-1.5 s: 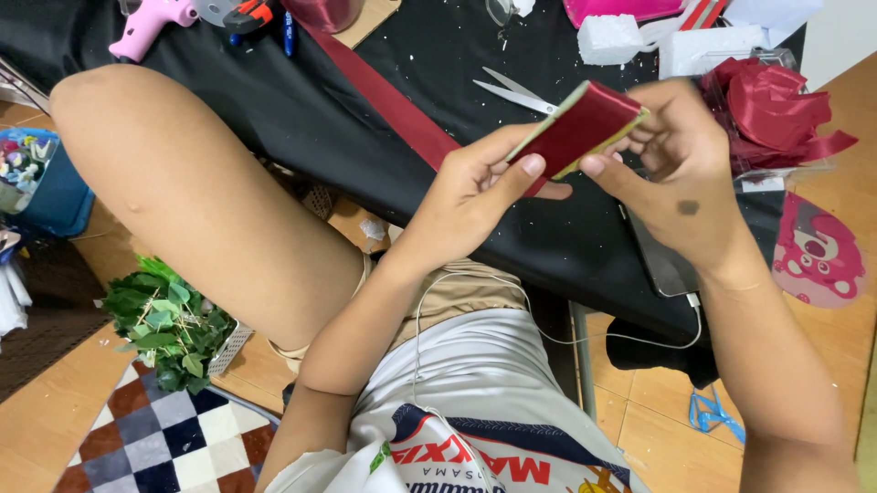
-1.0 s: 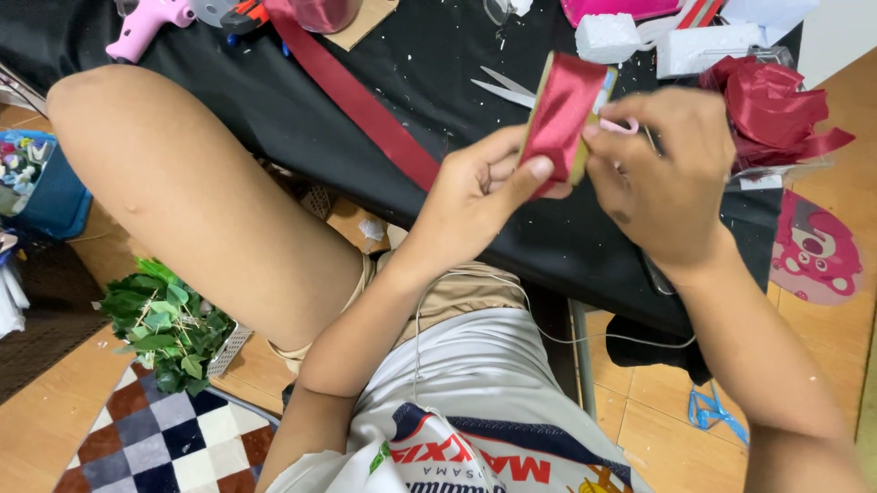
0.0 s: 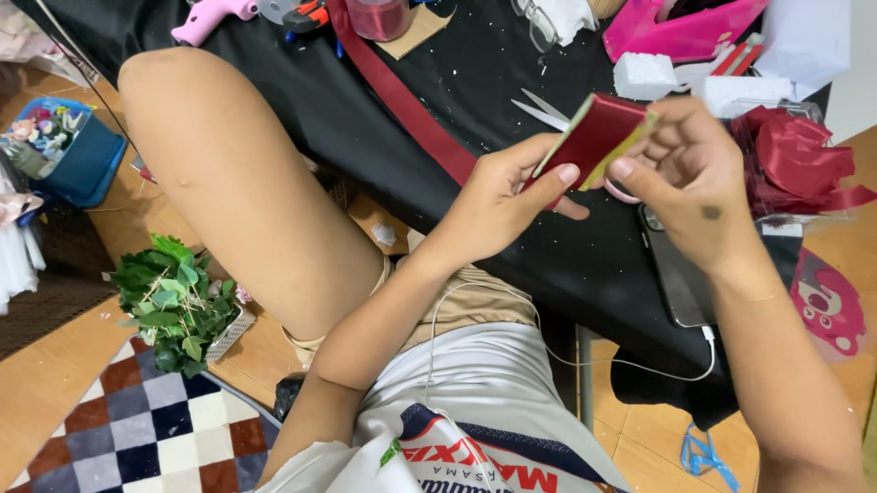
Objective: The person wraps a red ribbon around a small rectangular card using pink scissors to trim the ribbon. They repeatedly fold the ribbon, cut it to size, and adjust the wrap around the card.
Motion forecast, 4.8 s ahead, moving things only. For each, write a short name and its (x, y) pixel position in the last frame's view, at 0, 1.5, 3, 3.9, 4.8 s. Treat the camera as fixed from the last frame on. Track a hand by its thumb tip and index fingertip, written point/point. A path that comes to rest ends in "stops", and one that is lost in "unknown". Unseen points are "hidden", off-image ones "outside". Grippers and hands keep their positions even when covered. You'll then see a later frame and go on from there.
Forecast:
long red satin ribbon: (411, 112) (441, 117) (451, 122) (435, 130) (431, 121)
left hand: (574, 172)/(600, 144) (589, 188)/(608, 151) (605, 209)/(620, 155) (598, 203)/(615, 172) (572, 187)/(603, 154)
right hand: (617, 163)/(633, 131) (618, 166)/(623, 159) (631, 159)/(626, 168) (635, 155)/(658, 97) (616, 168)/(619, 131)

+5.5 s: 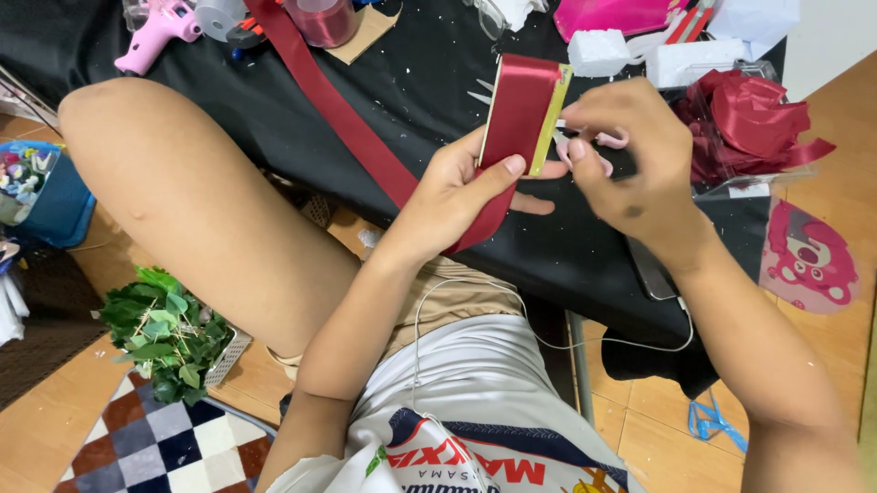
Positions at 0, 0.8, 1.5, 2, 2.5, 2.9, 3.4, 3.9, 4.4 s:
small card wrapped in red ribbon: (523, 115) (520, 131) (524, 120) (549, 127) (526, 113) (568, 118) (617, 71) (550, 120) (548, 133)
long red satin ribbon: (354, 134) (368, 124) (359, 134) (360, 132) (364, 121) (388, 128) (361, 130) (376, 124) (345, 134)
left hand: (521, 162)/(548, 127) (519, 159)/(544, 124) (529, 169)/(554, 151) (539, 179)/(562, 147) (529, 172)/(543, 131) (541, 174)/(557, 148) (517, 161)/(540, 134) (545, 193)/(558, 143) (500, 165)/(522, 128)
right hand: (576, 139)/(569, 118) (550, 150)/(571, 77) (563, 145)/(541, 134) (589, 122)/(605, 108) (563, 142)/(588, 99) (607, 120)/(603, 121) (635, 88)/(645, 102) (581, 139)/(578, 139) (559, 146)/(555, 129)

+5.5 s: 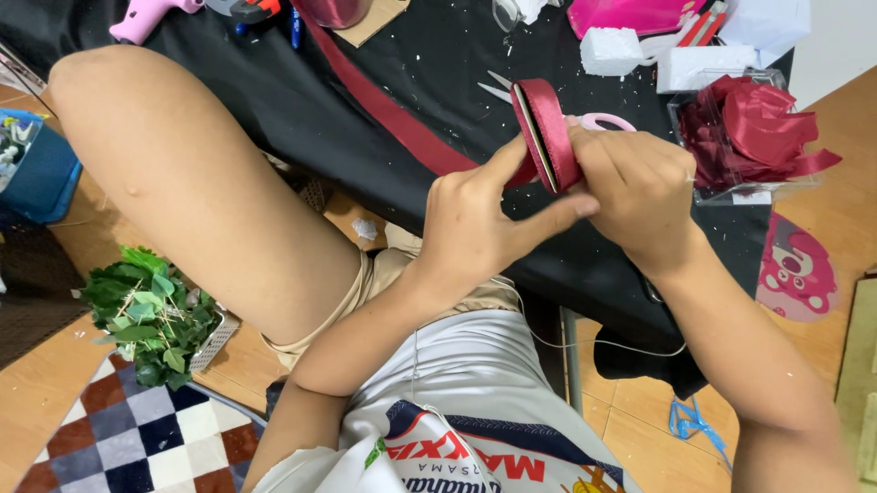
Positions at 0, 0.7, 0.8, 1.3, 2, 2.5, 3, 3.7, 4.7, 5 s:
small card wrapped in red ribbon: (545, 134) (568, 130) (563, 130) (556, 137) (557, 112) (562, 120) (570, 128) (562, 127) (551, 143) (577, 120)
long red satin ribbon: (397, 120) (410, 105) (408, 119) (393, 117) (384, 119) (395, 115) (382, 119) (380, 119) (374, 118) (372, 118)
left hand: (592, 207)/(551, 142) (568, 194)/(561, 130) (576, 206)/(570, 145) (537, 168)/(561, 145) (546, 167)/(568, 134) (566, 181)/(583, 155) (552, 164)/(569, 127) (538, 157)/(559, 132) (511, 183)/(526, 123) (539, 149)/(540, 118)
right hand: (573, 139)/(579, 147) (589, 126)/(606, 128) (591, 133)/(606, 132) (572, 146)/(566, 128) (583, 136)/(612, 80) (591, 135)/(595, 136) (591, 131)/(606, 128) (582, 155)/(578, 126) (588, 125)/(560, 105) (636, 91)/(600, 81)

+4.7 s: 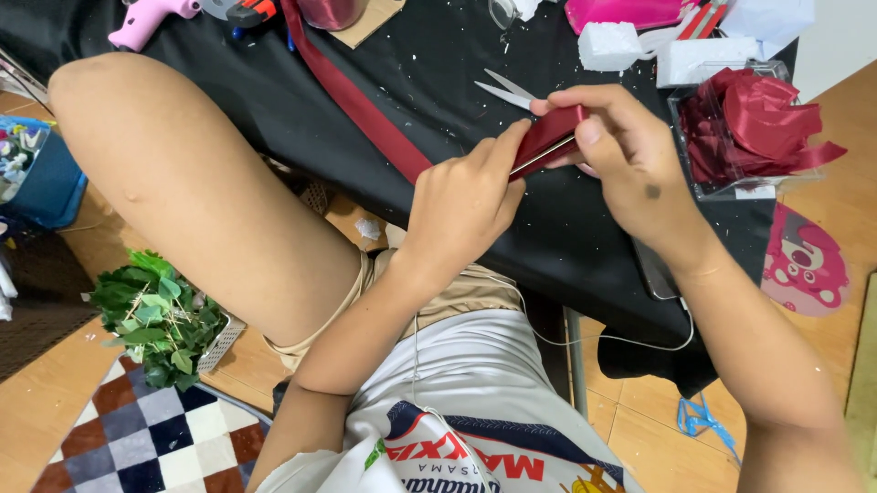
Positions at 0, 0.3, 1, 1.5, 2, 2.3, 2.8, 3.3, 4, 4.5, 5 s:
small card wrapped in red ribbon: (545, 141) (570, 118) (546, 124) (446, 87) (417, 82) (399, 72) (464, 100) (485, 120) (486, 133) (468, 113) (469, 116)
long red satin ribbon: (367, 120) (364, 120) (355, 116) (352, 94) (338, 96) (331, 91) stops
pink-handled scissors: (532, 104) (532, 104) (532, 104) (559, 115) (591, 87) (544, 194) (558, 176) (557, 163) (552, 167) (530, 178) (528, 178)
left hand: (507, 182)/(520, 122) (533, 148)/(533, 116) (509, 131)/(515, 118) (431, 146)/(465, 136) (412, 137)/(442, 108) (412, 124)/(425, 107) (450, 130)/(453, 103) (465, 135)/(472, 105) (460, 142)/(458, 131) (442, 121)/(439, 109) (445, 121)/(444, 110)
right hand: (581, 123)/(553, 103) (628, 88)/(593, 78) (620, 96)/(584, 75) (586, 152)/(592, 107) (611, 134)/(583, 93) (614, 291)/(536, 205) (615, 270)/(530, 192) (582, 241)/(538, 205) (625, 262)/(520, 214) (568, 255)/(511, 215) (557, 260)/(507, 209)

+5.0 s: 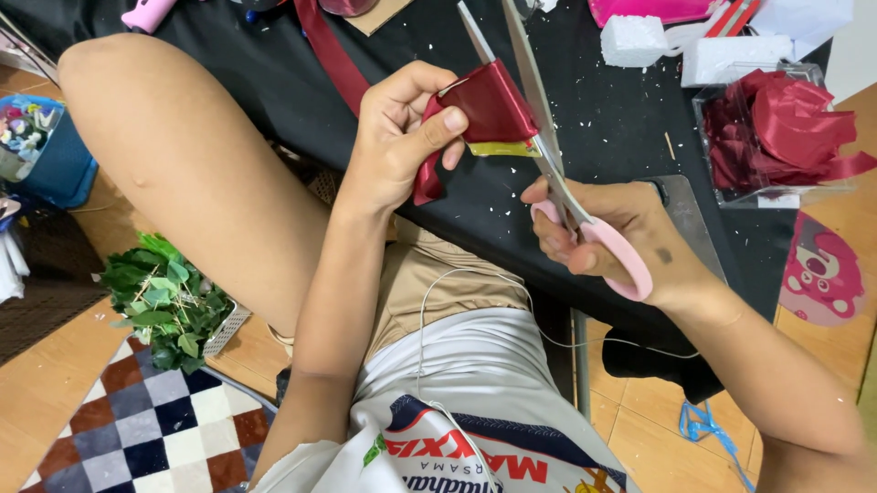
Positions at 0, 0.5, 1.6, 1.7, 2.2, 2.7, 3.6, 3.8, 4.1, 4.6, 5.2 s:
small card wrapped in red ribbon: (488, 110) (500, 119) (506, 128) (513, 128) (510, 139) (513, 140) (524, 152) (521, 148) (518, 109) (532, 90) (591, 110)
long red satin ribbon: (343, 75) (345, 84) (348, 93) (350, 94) (349, 98) (349, 102) (345, 105) (345, 107) (345, 103) (354, 112) (373, 125)
pink-handled scissors: (554, 178) (559, 173) (563, 172) (568, 172) (564, 181) (568, 180) (570, 170) (572, 173) (657, 77) (592, 113) (592, 119)
left hand: (463, 114)/(462, 102) (471, 119)/(471, 106) (480, 127)/(485, 111) (488, 129)/(492, 113) (488, 133)/(492, 123) (489, 136)/(490, 125) (498, 152)/(503, 136) (496, 144)/(496, 136) (480, 119)/(480, 104) (495, 117)/(492, 94) (499, 105)/(507, 108)
right hand: (574, 262)/(523, 207) (594, 257)/(516, 188) (590, 247)/(522, 194) (576, 253)/(534, 198) (572, 257)/(534, 210) (574, 256)/(540, 210) (579, 244)/(539, 198) (562, 233)/(559, 224) (600, 133)/(684, 64) (603, 137)/(621, 120) (603, 108)/(604, 106)

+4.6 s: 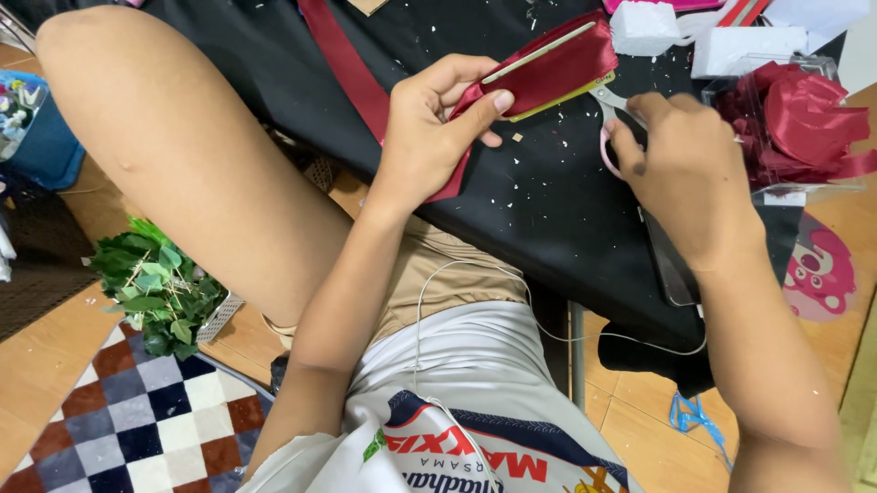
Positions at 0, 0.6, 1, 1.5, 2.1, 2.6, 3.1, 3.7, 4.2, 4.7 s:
small card wrapped in red ribbon: (548, 71) (608, 94) (573, 124) (566, 139) (575, 92) (582, 120) (533, 120) (495, 110) (425, 34) (454, 48)
long red satin ribbon: (363, 89) (382, 103) (375, 108) stops
pink-handled scissors: (606, 99) (611, 103) (611, 103) (611, 103) (611, 103) (611, 103) (611, 103) (628, 74) (578, 166) (586, 158)
left hand: (508, 99)/(506, 75) (512, 86)/(519, 91) (550, 131)/(566, 73) (520, 131)/(549, 129) (583, 160)/(592, 142) (557, 141)/(566, 138) (542, 145)/(552, 114) (510, 135)/(521, 119) (441, 60)/(448, 45) (454, 66)/(464, 52)
right hand: (616, 124)/(634, 107) (621, 93)/(621, 90) (594, 135)/(608, 120) (629, 138)/(621, 130) (577, 148)/(589, 165) (584, 156)/(593, 134) (663, 104)/(633, 75) (632, 145)/(629, 71) (643, 270)/(581, 195) (628, 252)/(592, 190)

